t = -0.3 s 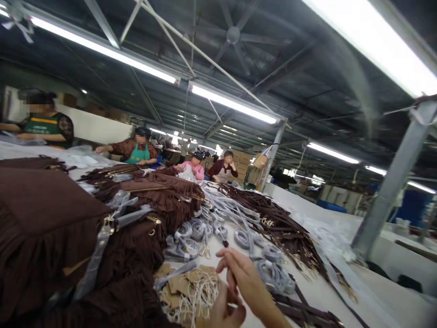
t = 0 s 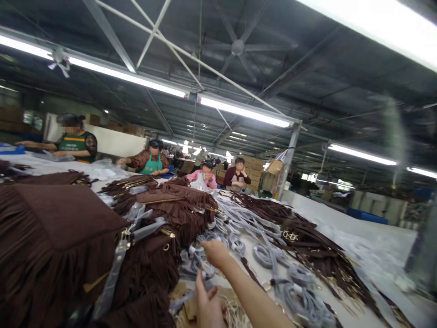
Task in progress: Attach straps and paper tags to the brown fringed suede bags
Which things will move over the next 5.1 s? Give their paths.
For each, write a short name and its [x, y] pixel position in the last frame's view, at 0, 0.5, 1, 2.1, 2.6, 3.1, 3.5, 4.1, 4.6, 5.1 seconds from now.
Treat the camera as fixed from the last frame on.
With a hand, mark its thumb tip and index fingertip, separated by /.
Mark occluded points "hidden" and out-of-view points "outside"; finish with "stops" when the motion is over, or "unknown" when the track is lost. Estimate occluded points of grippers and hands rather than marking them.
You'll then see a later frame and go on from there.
coiled strap in plastic wrap: [197, 252] [213, 239] outside outside outside outside outside outside outside outside
left hand: [216, 307]/[198, 273] [185, 262]/[187, 237] outside outside outside outside outside outside outside outside
right hand: [200, 253]/[201, 249] [216, 248]/[212, 248] outside outside outside [108, 327]/outside [121, 315]/outside outside outside outside

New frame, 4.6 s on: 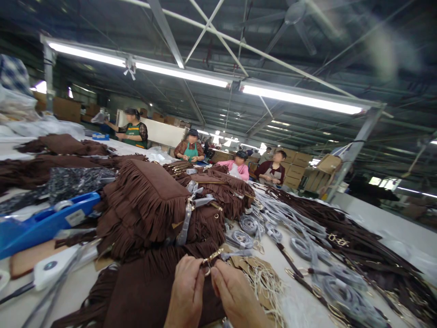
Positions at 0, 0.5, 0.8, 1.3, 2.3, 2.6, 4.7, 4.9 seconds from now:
coiled strap in plastic wrap: [208, 268] [210, 269] [208, 287] [210, 297] outside outside hidden hidden
brown fringed suede bag: [154, 290] [154, 290] [154, 290] [154, 290] [170, 294] [169, 301] [175, 295] [176, 291]
left hand: [203, 268]/[208, 271] [206, 274]/[212, 274] [208, 274]/[215, 289] [215, 264]/[216, 277] [160, 316]/[164, 325] [162, 288]/[175, 295] [155, 311]/[184, 281] [160, 309]/[181, 276]
right hand: [213, 269]/[214, 291] [212, 265]/[214, 289] [214, 268]/[216, 292] [229, 277]/[225, 285] [267, 295]/[263, 302] [243, 295]/[241, 304] unknown

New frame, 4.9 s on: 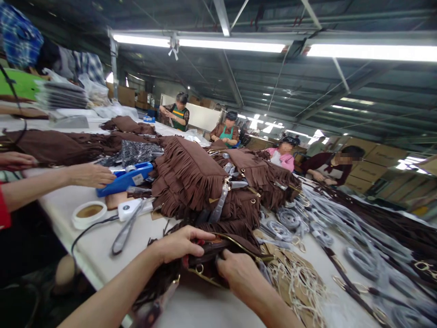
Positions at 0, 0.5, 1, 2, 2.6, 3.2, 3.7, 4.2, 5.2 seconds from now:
left hand: [201, 262]/[218, 244] [189, 268]/[208, 243] [190, 268]/[207, 246] [184, 267]/[185, 278] [209, 271]/[210, 273] [209, 277]/[212, 289] [208, 278]/[211, 290] [207, 276]/[208, 291] [205, 271]/[207, 281]
right hand: [232, 273]/[222, 278] [212, 279]/[204, 287] [198, 278]/[193, 283] [197, 276]/[196, 282] [222, 254]/[223, 264] [226, 262]/[222, 265] [213, 269]/[211, 278] [214, 268]/[209, 274] [213, 269]/[206, 275]

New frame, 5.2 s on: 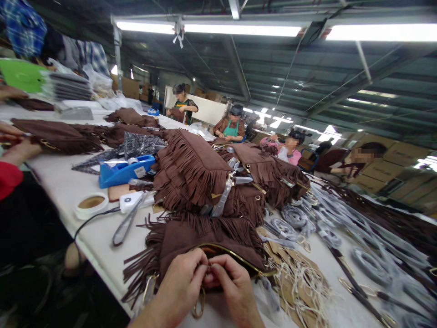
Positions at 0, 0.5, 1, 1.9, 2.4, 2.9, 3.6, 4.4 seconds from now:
brown fringed suede bag: [207, 249] [206, 249] [208, 249] [208, 254] [209, 259] [198, 267] [204, 261] [190, 260]
left hand: [204, 265]/[206, 275] [203, 265]/[205, 274] [201, 263]/[204, 275] [164, 268]/[177, 265] [160, 285]/[177, 258] [149, 294]/[168, 276] [279, 313]/[279, 312] [266, 263]/[259, 281]
right hand: [213, 264]/[206, 268] [211, 263]/[206, 270] [209, 265]/[204, 274] [193, 298]/[192, 303] unknown

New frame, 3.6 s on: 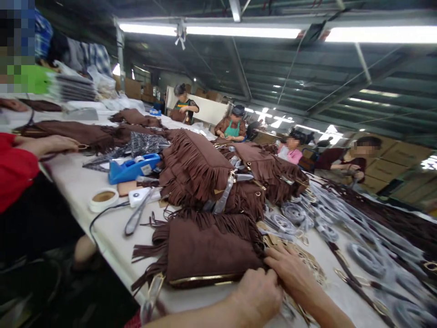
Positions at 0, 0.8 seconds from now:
brown fringed suede bag: [207, 252] [195, 247]
left hand: [277, 296]/[276, 296] [264, 249]/[258, 265]
right hand: [272, 265]/[263, 269] [264, 248]/[255, 253]

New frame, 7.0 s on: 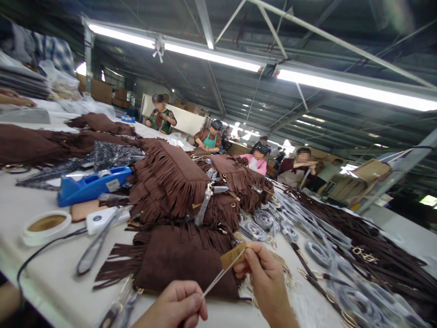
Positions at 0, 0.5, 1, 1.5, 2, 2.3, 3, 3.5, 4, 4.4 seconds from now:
brown paper tag with white string: [234, 255] [235, 296] outside [157, 323] [153, 315] [156, 315] [147, 322] [145, 325] outside [147, 323]
right hand: [246, 250]/[242, 253] [233, 287]/[230, 292] unknown

